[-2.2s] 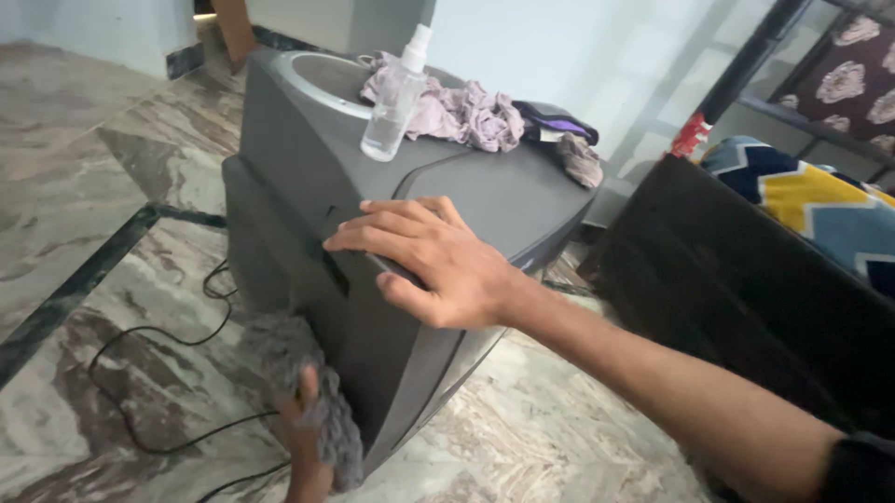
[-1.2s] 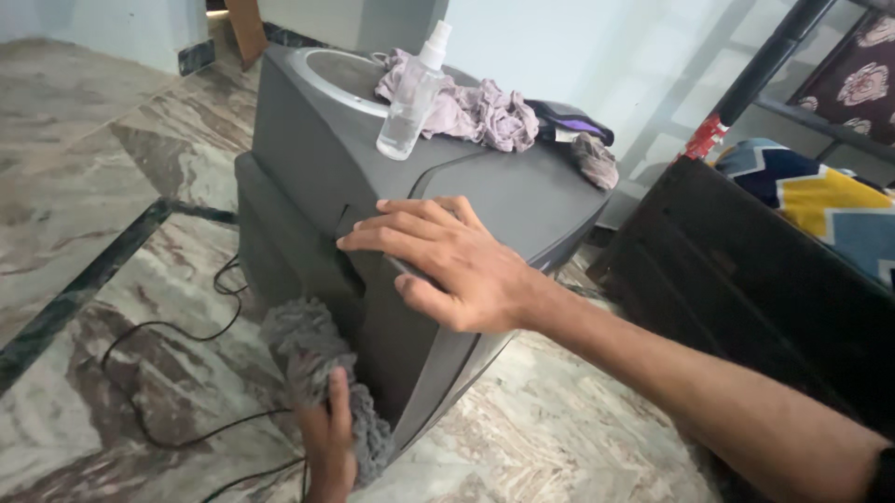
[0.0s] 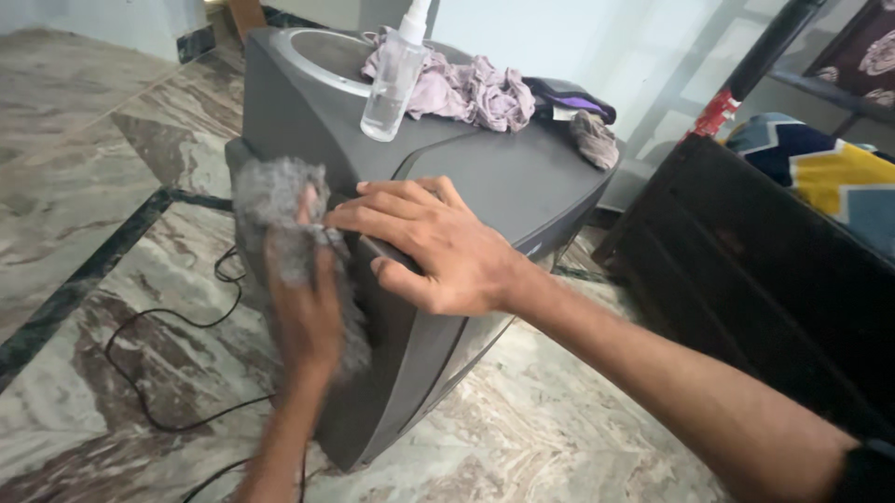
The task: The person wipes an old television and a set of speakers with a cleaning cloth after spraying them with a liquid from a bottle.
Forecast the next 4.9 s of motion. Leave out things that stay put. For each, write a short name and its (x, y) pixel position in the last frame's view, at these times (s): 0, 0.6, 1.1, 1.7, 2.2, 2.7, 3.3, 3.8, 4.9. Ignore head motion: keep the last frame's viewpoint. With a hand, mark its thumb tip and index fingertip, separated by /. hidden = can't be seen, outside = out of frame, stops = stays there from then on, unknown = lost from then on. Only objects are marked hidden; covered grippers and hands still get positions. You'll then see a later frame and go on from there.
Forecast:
gray shaggy microfiber duster: (294, 245) (347, 362) (306, 303) (319, 251) (314, 409) (483, 283) (481, 194) (485, 204) (397, 394)
left hand: (325, 257)/(303, 215) (381, 376)/(343, 344) (326, 332)/(302, 303) (358, 239)/(332, 191) (284, 340)/(279, 330) (350, 255)/(326, 190) (425, 268)/(314, 222) (375, 269)/(318, 221) (398, 298)/(323, 236)
right hand: (383, 273)/(335, 216) (377, 268)/(328, 201) (367, 258)/(321, 205) (371, 260)/(341, 157) (378, 268)/(332, 199) (515, 279)/(526, 195) (452, 200)/(466, 147) (483, 198)/(474, 162) (372, 393)/(395, 383)

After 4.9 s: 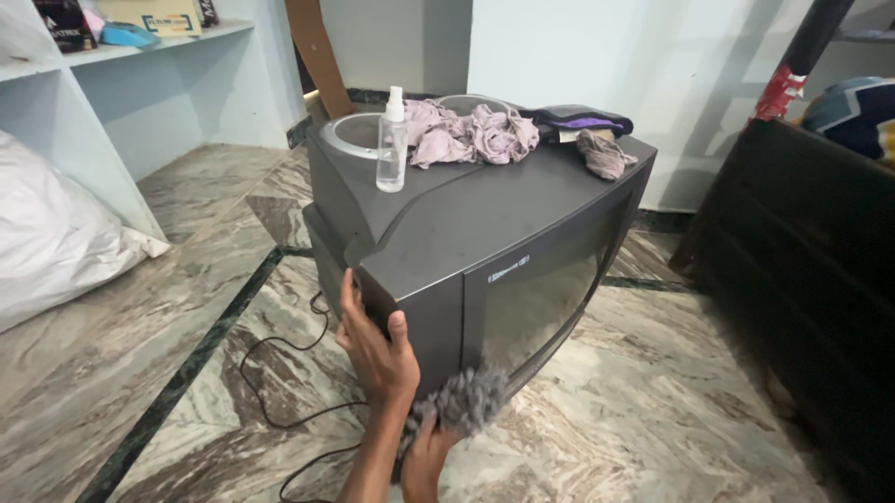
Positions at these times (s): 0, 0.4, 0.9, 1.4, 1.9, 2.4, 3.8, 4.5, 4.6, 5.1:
gray shaggy microfiber duster: (454, 408) (471, 282) (449, 438) (488, 285) (464, 410) (495, 334) (469, 348) (444, 272) (452, 257) (514, 201)
right hand: (430, 406)/(454, 398) (434, 305)/(468, 258) (441, 423)/(448, 413) (442, 302)/(491, 276) (440, 415)/(470, 402) (467, 330)/(498, 327) (432, 376)/(450, 353) (426, 295)/(437, 252) (436, 272)/(440, 240) (458, 191)/(484, 174)

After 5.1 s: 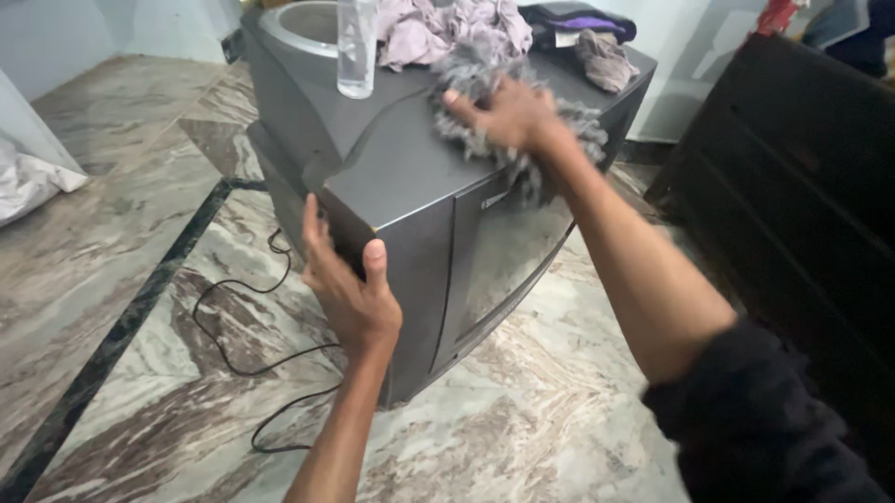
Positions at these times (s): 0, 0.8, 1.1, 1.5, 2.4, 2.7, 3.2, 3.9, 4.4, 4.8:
gray shaggy microfiber duster: (510, 119) (516, 117) (412, 209) (552, 113) (555, 132) (448, 167) (534, 127) (454, 185) (472, 156) (432, 206)
left hand: (377, 242)/(308, 197) (391, 238)/(312, 197) (397, 255)/(312, 209) (402, 245)/(315, 196) (390, 245)/(312, 206) (387, 247)/(309, 208) (389, 242)/(310, 205) (378, 251)/(311, 218) (378, 243)/(298, 208) (381, 241)/(307, 206)
right hand: (447, 104)/(474, 86) (472, 105)/(494, 68) (403, 210)/(376, 154) (522, 99)/(533, 68) (530, 110)/(534, 83) (405, 158)/(416, 99) (505, 104)/(507, 75) (447, 171)/(436, 131) (439, 147)/(445, 106) (396, 195)/(390, 138)

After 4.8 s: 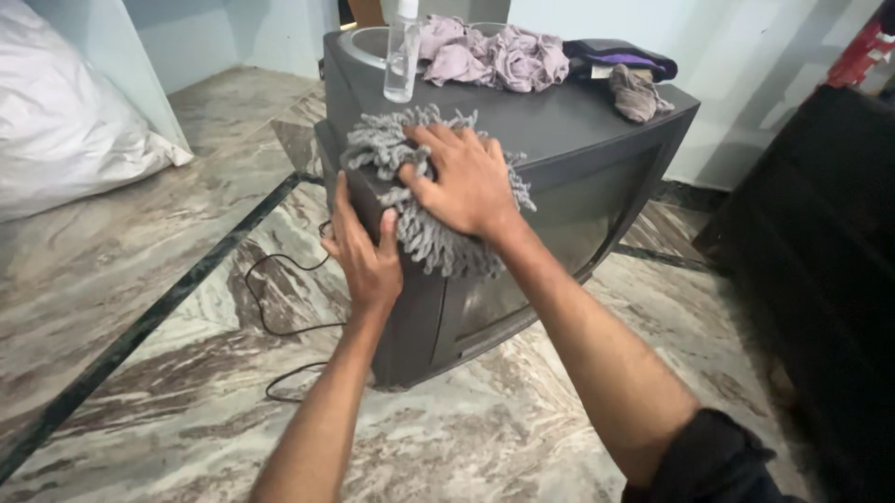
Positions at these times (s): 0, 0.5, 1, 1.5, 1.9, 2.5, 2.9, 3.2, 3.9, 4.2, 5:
gray shaggy microfiber duster: (436, 189) (445, 177) (555, 135) (559, 144) (554, 167) (568, 160) (571, 158) (575, 177) (620, 29) (575, 57) (564, 65)
crumpled light pink cloth: (489, 56) (489, 56) (489, 56) (489, 56) (489, 56) (516, 31) outside (581, 13) (555, 82) (614, 60) (614, 60)
clear spray bottle: (401, 50) (401, 50) (401, 50) (401, 50) (401, 50) (401, 50) (401, 50) (401, 50) (401, 50) (401, 50) (430, 52)
left hand: (390, 210)/(339, 176) (399, 214)/(341, 176) (405, 205)/(340, 161) (410, 192)/(355, 164) (482, 121)/(452, 90) (511, 54)/(483, 17) outside (593, 61)/(560, 27) (580, 135)/(563, 115) (529, 144)/(528, 134) (447, 122)/(367, 99)
right hand: (406, 173)/(411, 130) (416, 161)/(422, 123) (529, 114)/(547, 85) (536, 133)/(550, 100) (538, 157)/(542, 132) (563, 155)/(548, 125) (564, 153)/(545, 127) (575, 170)/(552, 153) (609, 3)/outside (548, 39)/(554, 9) (431, 42)/(433, 25)

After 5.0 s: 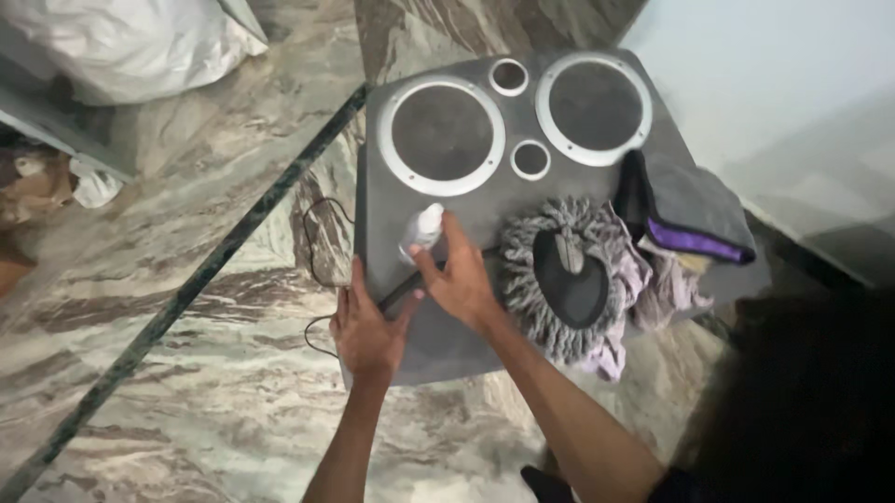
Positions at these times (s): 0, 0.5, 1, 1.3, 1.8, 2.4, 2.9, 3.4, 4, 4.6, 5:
clear spray bottle: (422, 233) (470, 207) (485, 183) (479, 152) (465, 150) (468, 164) (465, 153) (442, 151) (436, 151) (440, 159) (496, 154)
left hand: (421, 300)/(355, 262) (398, 298)/(345, 274) (386, 290)/(344, 278) (389, 291)/(340, 265) (445, 217)/(389, 146) (451, 213)/(400, 149) (450, 216)/(395, 153) (452, 217)/(389, 154) (453, 221)/(391, 158) stops
right hand: (414, 252)/(431, 212) (476, 195)/(473, 138) (467, 177)/(491, 122) (470, 157)/(479, 103) (457, 160)/(454, 109) (464, 183)/(454, 125) (461, 174)/(450, 115) (443, 172)/(420, 117) (434, 169)/(414, 113) (435, 172)/(426, 120) (485, 163)/(486, 118)

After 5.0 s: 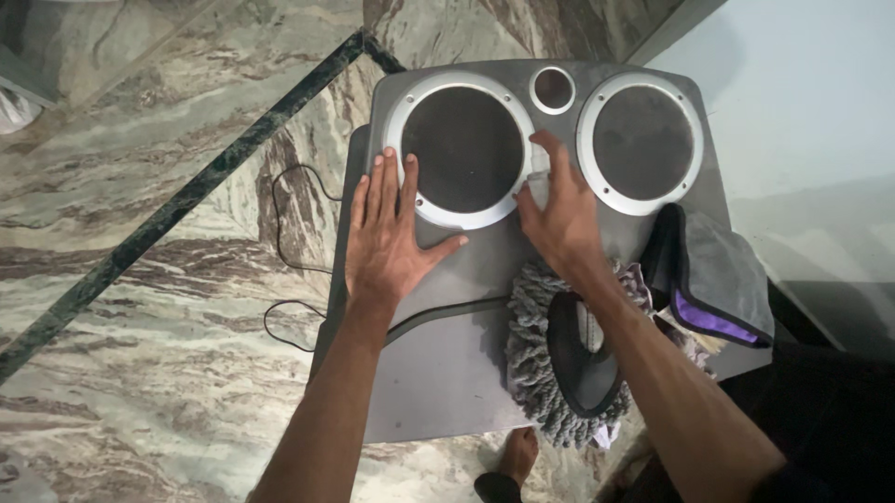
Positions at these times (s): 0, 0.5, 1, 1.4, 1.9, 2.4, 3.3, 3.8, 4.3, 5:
clear spray bottle: (538, 177) (670, 173) (731, 166) (700, 179) (683, 176) (698, 168) (646, 253) (595, 263) (582, 249) (659, 179)
left hand: (466, 245)/(408, 155) (469, 239)/(408, 153) (471, 238)/(413, 151) (470, 238)/(411, 151) (472, 238)/(411, 151) (474, 235)/(414, 149) (454, 238)/(406, 160) (437, 315)/(405, 253) (441, 316)/(409, 254) (440, 316)/(390, 254)
right hand: (522, 186)/(537, 131) (646, 179)/(692, 124) (694, 166)/(778, 120) (677, 178)/(738, 135) (660, 185)/(708, 132) (673, 171)/(732, 120) (622, 243)/(698, 203) (571, 260)/(628, 219) (560, 253)/(610, 211) (630, 189)/(682, 129)

